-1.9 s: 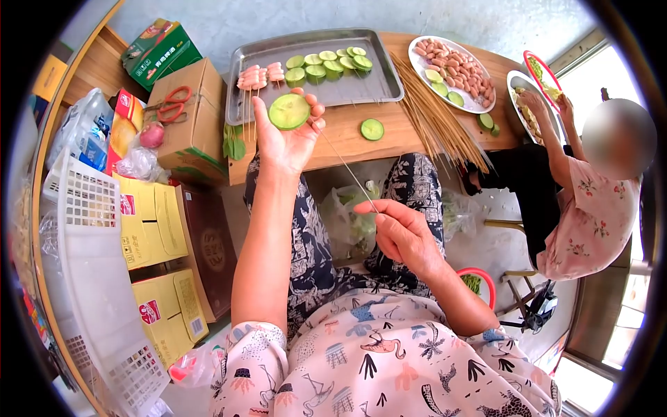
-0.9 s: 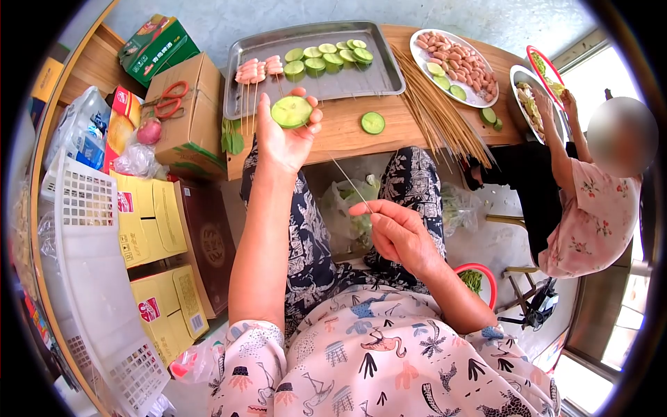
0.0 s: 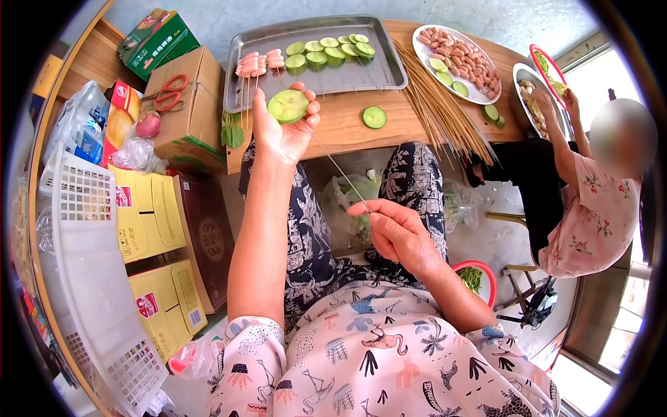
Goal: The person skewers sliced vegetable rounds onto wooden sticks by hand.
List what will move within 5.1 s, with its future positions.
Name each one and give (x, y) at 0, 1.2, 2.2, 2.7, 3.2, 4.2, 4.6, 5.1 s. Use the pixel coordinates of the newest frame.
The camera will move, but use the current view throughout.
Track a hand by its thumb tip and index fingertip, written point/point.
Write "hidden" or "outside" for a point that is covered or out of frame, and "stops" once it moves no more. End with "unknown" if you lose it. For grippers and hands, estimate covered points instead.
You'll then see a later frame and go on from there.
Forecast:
green vegetable slice: (288, 106) (288, 106) (282, 109) (282, 108) (285, 108) (286, 110) (278, 114) (280, 118)
left hand: (260, 89)/(301, 85) (258, 88)/(304, 87) (249, 93)/(299, 88) (248, 92)/(298, 88) (249, 89)/(301, 89) (256, 96)/(300, 90) (247, 102)/(298, 94) (251, 108)/(295, 100)

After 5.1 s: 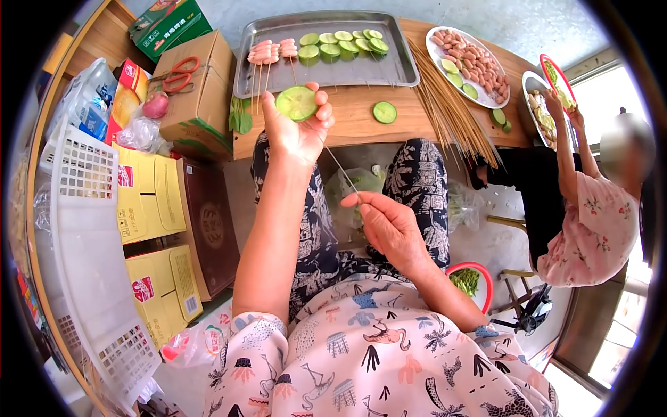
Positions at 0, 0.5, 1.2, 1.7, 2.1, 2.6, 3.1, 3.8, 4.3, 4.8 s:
thin wooden skewer: (348, 178) (348, 185) (346, 183) (346, 182) (344, 180) (341, 176) (336, 172) (331, 168) (339, 170) (328, 167)
right hand: (364, 208)/(348, 205) (367, 217)/(350, 216) (365, 215)/(348, 212) (365, 212)/(348, 211) (358, 206)/(343, 203) (351, 198)/(337, 194) (343, 186)/(329, 183) (333, 176)/(323, 178) (340, 175)/(326, 177) (330, 172)/(318, 176)

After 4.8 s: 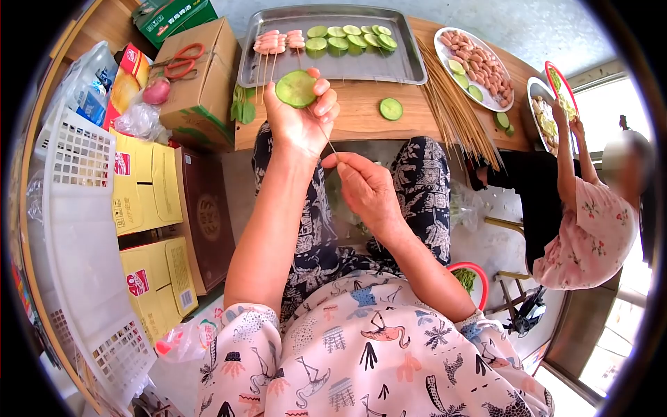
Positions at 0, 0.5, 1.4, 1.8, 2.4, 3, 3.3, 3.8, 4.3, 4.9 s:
green vegetable slice: (297, 89) (325, 69) (308, 93) (311, 93) (315, 88) (311, 88) (314, 91) (317, 91) (332, 96) (445, 117)
thin wooden skewer: (339, 161) (389, 184) (360, 184) (350, 171) (355, 166) (347, 165) (348, 161) (347, 156) (351, 141) (439, 142)
left hand: (275, 78)/(316, 74) (269, 77)/(327, 67) (275, 81)/(331, 72) (291, 81)/(332, 78) (285, 73)/(330, 70) (285, 75)/(326, 72) (288, 77)/(330, 75) (291, 75)/(332, 75) (308, 79)/(349, 82) (373, 98)/(377, 106)
right hand: (340, 165)/(327, 169) (374, 153)/(360, 154) (357, 170)/(337, 171) (347, 168)/(331, 168) (350, 165)/(335, 164) (345, 159)/(328, 163) (346, 151)/(331, 160) (345, 148)/(333, 159) (347, 132)/(338, 138) (439, 142)/(429, 137)

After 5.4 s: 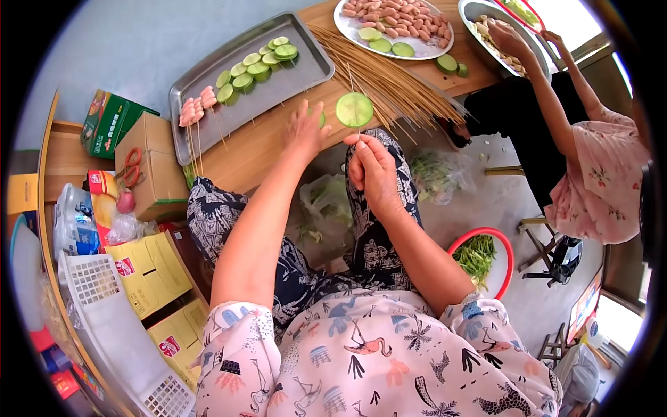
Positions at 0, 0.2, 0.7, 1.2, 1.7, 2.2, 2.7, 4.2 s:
green vegetable slice: (354, 109) (359, 108) (343, 128) (247, 214) (239, 214) (241, 214) (239, 215) (229, 205)
thin wooden skewer: (360, 137) (364, 136) (356, 166) (269, 231) (261, 230) (262, 229) (261, 231) (252, 224)
green vegetable slice: (319, 120) (318, 119) (261, 108) (212, 143) (205, 148) stops
left hand: (324, 128)/(318, 106) (326, 138)/(325, 115) (242, 97)/(272, 88) (185, 141)/(216, 125) (179, 149)/(203, 132) (179, 150)/(202, 132) (177, 152)/(201, 133) (180, 155)/(203, 139)
right hand: (362, 144)/(348, 143) (364, 143)/(352, 142) (358, 170)/(342, 171) (281, 242)/(271, 247) (270, 240)/(262, 245) (273, 241)/(262, 247) (270, 242)/(261, 247) (258, 229)/(248, 237)

